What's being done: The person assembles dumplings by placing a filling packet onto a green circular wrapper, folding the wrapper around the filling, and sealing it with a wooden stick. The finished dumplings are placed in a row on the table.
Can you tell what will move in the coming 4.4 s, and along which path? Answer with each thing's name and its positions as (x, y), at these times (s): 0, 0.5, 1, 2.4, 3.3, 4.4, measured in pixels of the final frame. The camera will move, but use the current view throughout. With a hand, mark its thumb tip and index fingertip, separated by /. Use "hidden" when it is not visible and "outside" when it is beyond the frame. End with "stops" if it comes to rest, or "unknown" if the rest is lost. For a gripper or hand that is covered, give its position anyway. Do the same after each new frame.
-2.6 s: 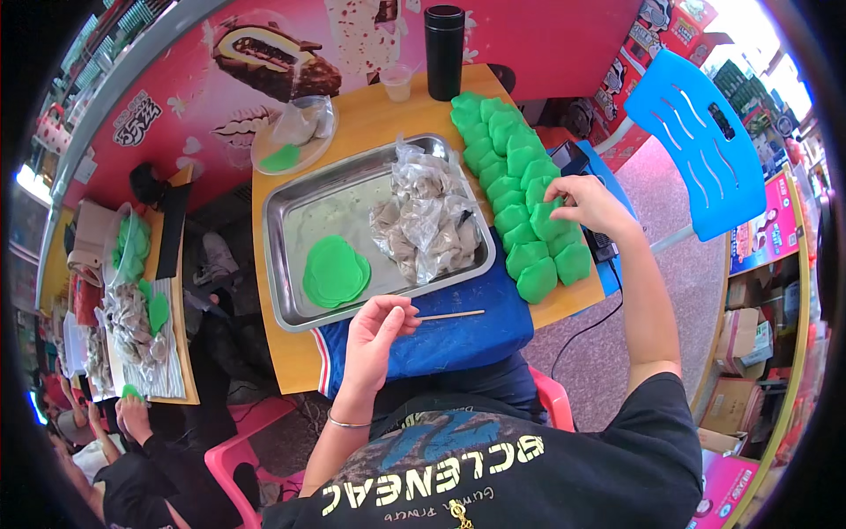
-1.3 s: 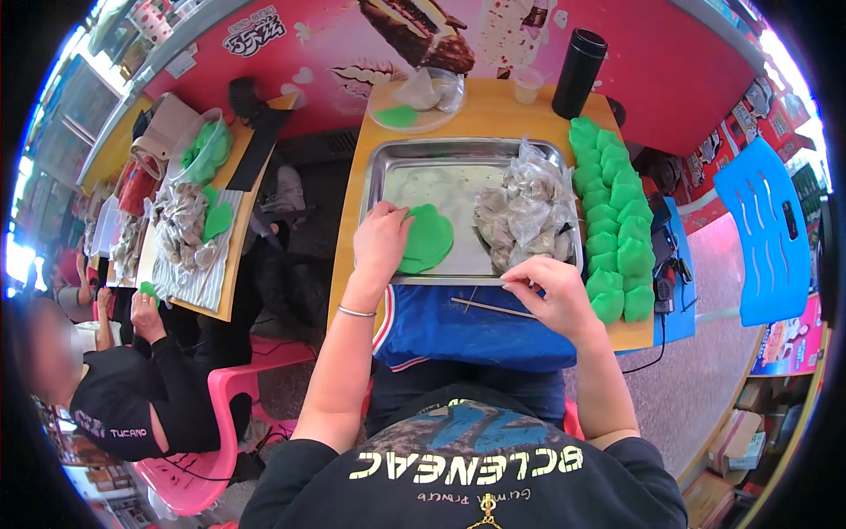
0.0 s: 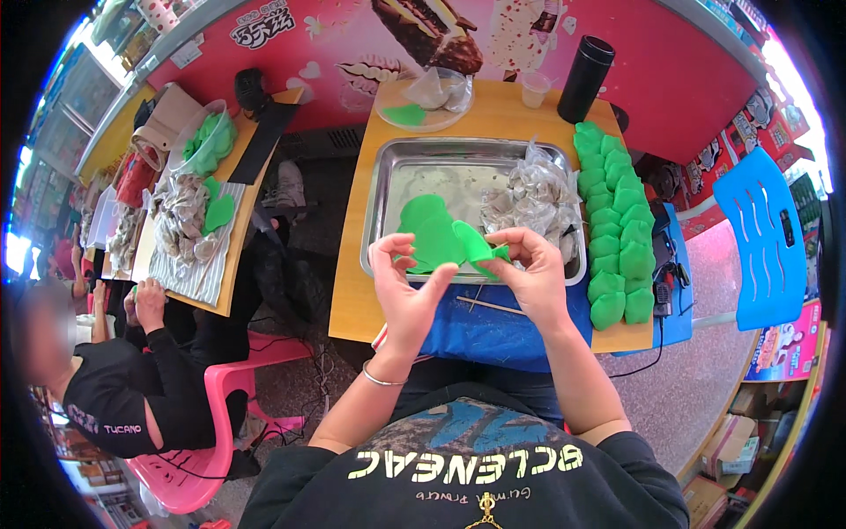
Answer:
green circular wrapper: (478, 249) (485, 263) (486, 252) (480, 250) (489, 278) (482, 276)
left hand: (454, 263)/(412, 240) (476, 278)/(465, 273) (472, 265)/(470, 254) (474, 252)/(475, 245) (473, 272)/(476, 273) (475, 286)/(487, 282)
right hand: (484, 261)/(489, 243) (481, 287)/(497, 278) (484, 274)/(499, 270) (493, 257)/(495, 252) (502, 261)/(505, 260) (499, 270)/(501, 271)

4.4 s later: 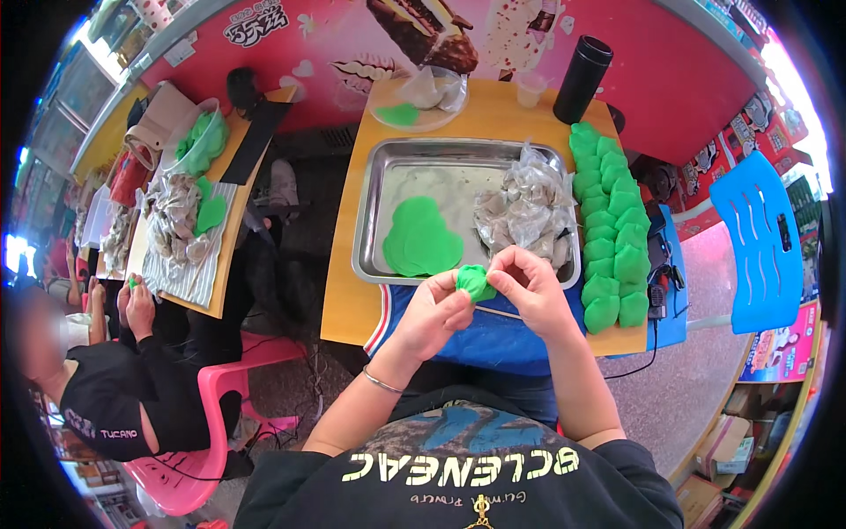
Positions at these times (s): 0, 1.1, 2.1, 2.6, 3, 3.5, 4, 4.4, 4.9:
green circular wrapper: (473, 282) (470, 294) (484, 289) (478, 285) (485, 288) (485, 299) (474, 300) (472, 290) (470, 309)
left hand: (466, 291)/(478, 286) (447, 290)/(476, 287) (484, 313)/(482, 308) (474, 303)/(475, 300) (479, 315)/(478, 309) (478, 322)/(488, 316) (469, 319)/(468, 312) (457, 286)/(460, 279) (451, 282)/(456, 289)
right hand: (490, 275)/(493, 276) (481, 280)/(486, 283) (493, 270)/(494, 270) (490, 260)/(491, 262) (493, 261)/(492, 264) (491, 266)/(490, 268) (491, 279)/(492, 280) (501, 288)/(508, 281) (460, 307)/(483, 308)

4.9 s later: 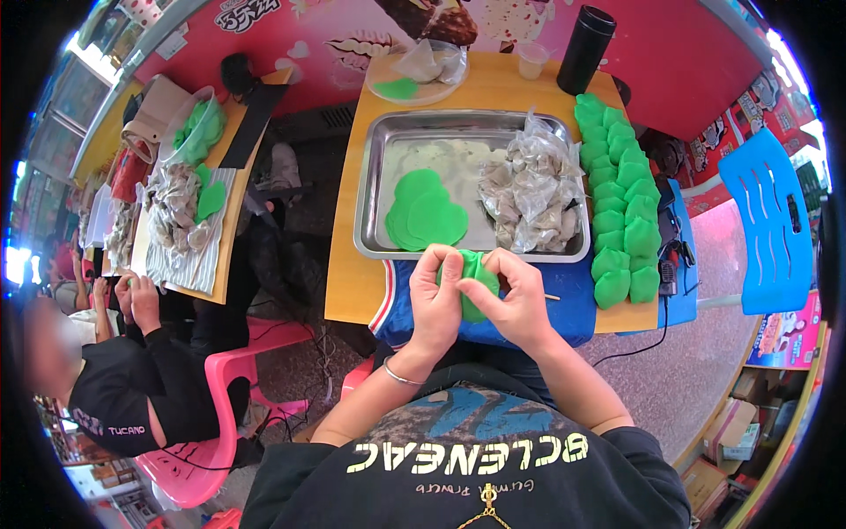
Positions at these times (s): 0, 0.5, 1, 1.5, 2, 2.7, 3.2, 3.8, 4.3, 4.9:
green circular wrapper: (476, 283) (464, 285) (443, 283) (449, 267) (468, 273) (454, 310) (489, 284) (478, 294) (476, 288) (480, 279)
left hand: (455, 255)/(461, 263) (438, 249)/(446, 266) (423, 251)/(435, 258) (429, 259)/(440, 246) (441, 270)/(454, 267) (408, 274)/(475, 247) (460, 282)/(462, 279) (465, 290)/(457, 282) (468, 292)/(448, 289) (474, 296)/(463, 291)
right hand: (466, 281)/(489, 282) (523, 241)/(538, 246) (516, 294)/(512, 282) (522, 287)/(520, 275) (504, 290)/(504, 274) (501, 308)/(493, 298) (503, 296)/(501, 267) (492, 305)/(489, 295) (493, 303)/(485, 285) (503, 291)/(502, 284)

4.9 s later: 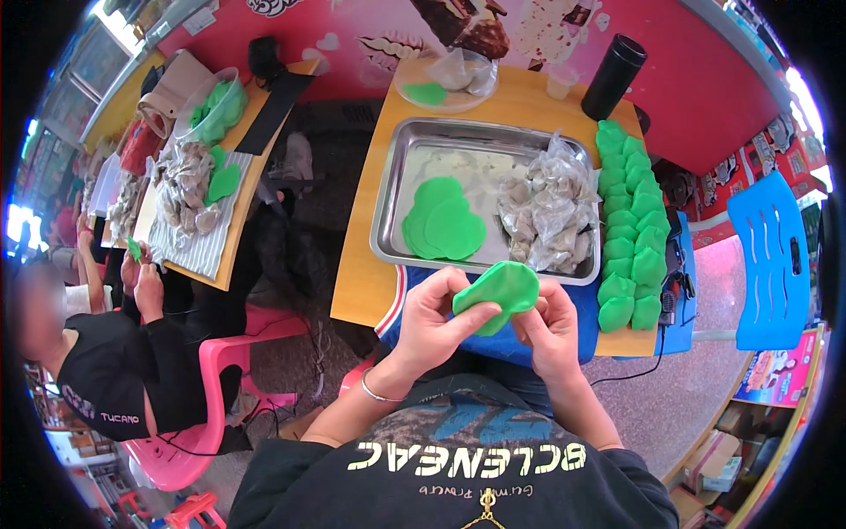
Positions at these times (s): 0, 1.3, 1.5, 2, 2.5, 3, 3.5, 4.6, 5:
green circular wrapper: (498, 294) (487, 295) (473, 300) (437, 274) (450, 302) (490, 343) (490, 331) (475, 342) (478, 345)
clear plastic filling packet: hidden hidden hidden hidden (565, 250) (516, 283) (505, 263) (524, 280) (522, 282)
long wooden stick: hidden (523, 305) (516, 306) (505, 306) (521, 317) stops
left hand: (493, 310)/(482, 304) (459, 278)/(467, 270) (465, 277)/(475, 265) (399, 247)/(415, 243) (449, 261)/(456, 267) (522, 312)/(527, 287) (498, 282)/(512, 274) (486, 284)/(503, 294) (497, 289)/(508, 285)
right hand: (519, 307)/(518, 300) (518, 309)/(516, 287) (512, 310)/(510, 287) (510, 315)/(507, 299) (564, 256)/(557, 243) (529, 262)/(527, 250) (544, 257)/(528, 248) (531, 246)/(539, 248) (534, 244)/(543, 251)

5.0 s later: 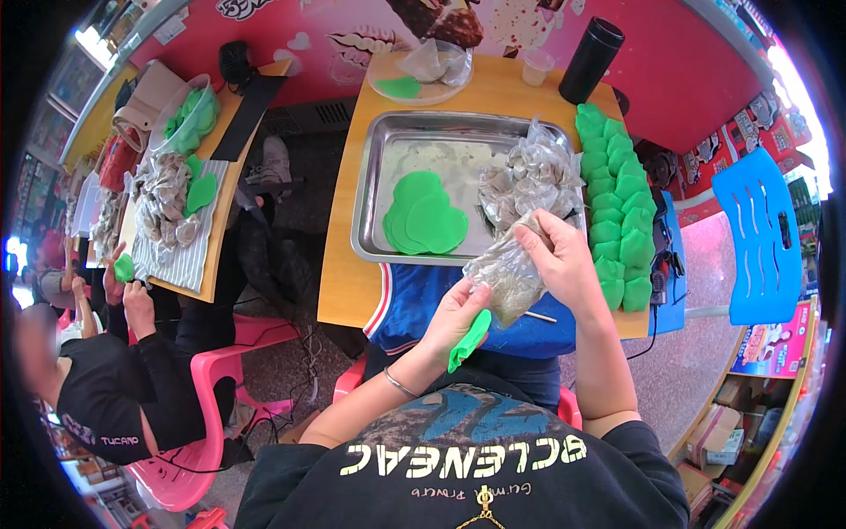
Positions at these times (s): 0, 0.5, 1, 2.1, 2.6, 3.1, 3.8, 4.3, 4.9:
green circular wrapper: (469, 340) (459, 346) (446, 289) (457, 293) (455, 289) (453, 290) (458, 280) (454, 286) (442, 278)
clear plastic filling packet: (509, 272) (495, 298) (523, 256) (483, 265) (489, 271) (492, 285) (499, 280) (487, 294) (478, 284)
left hand: (484, 282)/(495, 277) (485, 292)/(497, 287) (437, 254)/(441, 261) (451, 263)/(451, 272) (456, 265)/(456, 277) (467, 276)/(471, 276) (463, 270)/(466, 266) (461, 272)/(466, 274) (451, 263)/(460, 260)
right hand: (519, 233)/(529, 240) (503, 323)/(502, 305) (517, 280)/(511, 269) (474, 285)/(472, 274) (476, 278)/(483, 275) (481, 300)/(476, 288) (500, 279)/(499, 262) (484, 293)/(483, 283) (470, 293)/(470, 261)

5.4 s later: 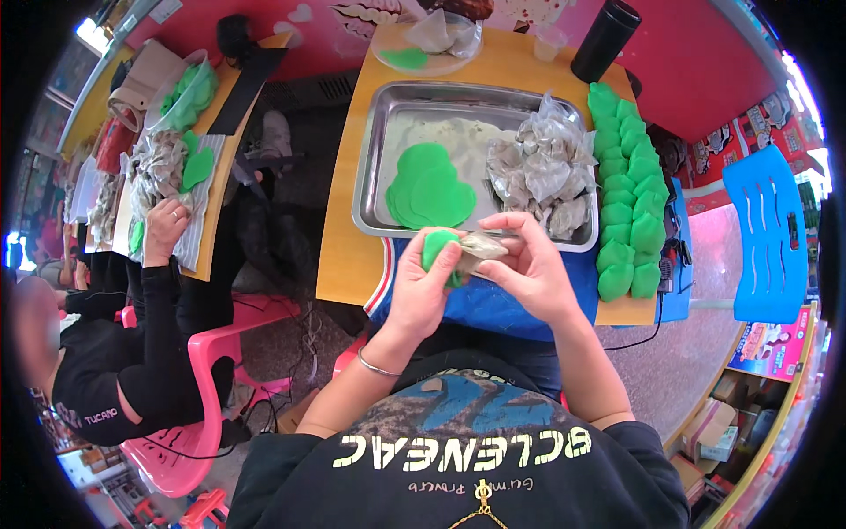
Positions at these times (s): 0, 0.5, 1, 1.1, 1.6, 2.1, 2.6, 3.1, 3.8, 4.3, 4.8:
green circular wrapper: (442, 254) (413, 246) (416, 250) (419, 251) (424, 252) (427, 249) (465, 258) (459, 259) (465, 253) (465, 271) (500, 283)
clear plastic filling packet: (480, 253) (444, 264) (448, 271) (450, 274) (458, 272) (462, 268) (505, 247) (496, 258) (506, 237) (491, 264) (513, 266)
short thin pick: hidden (479, 276) (487, 280) (487, 281) (514, 273) (517, 258) (494, 297) (494, 297) (494, 297) (494, 297) hidden
left hand: (453, 243)/(458, 236) (434, 236)/(428, 237) (443, 243)/(431, 246) (444, 246)/(432, 247) (451, 245)/(439, 245) (452, 237)/(445, 240) (472, 252)/(477, 244) (474, 255)/(480, 248) (485, 265)/(477, 238) (458, 249)/(468, 249) (471, 248)/(477, 251)
right hand: (485, 264)/(487, 235) (495, 281)/(488, 270) (504, 279)/(505, 274) (504, 279)/(506, 276) (509, 275)/(506, 268) (521, 264)/(518, 247) (499, 259)/(511, 240) (490, 266)/(491, 250) (498, 247)/(512, 225) (492, 272)/(496, 258) (509, 251)/(507, 230)

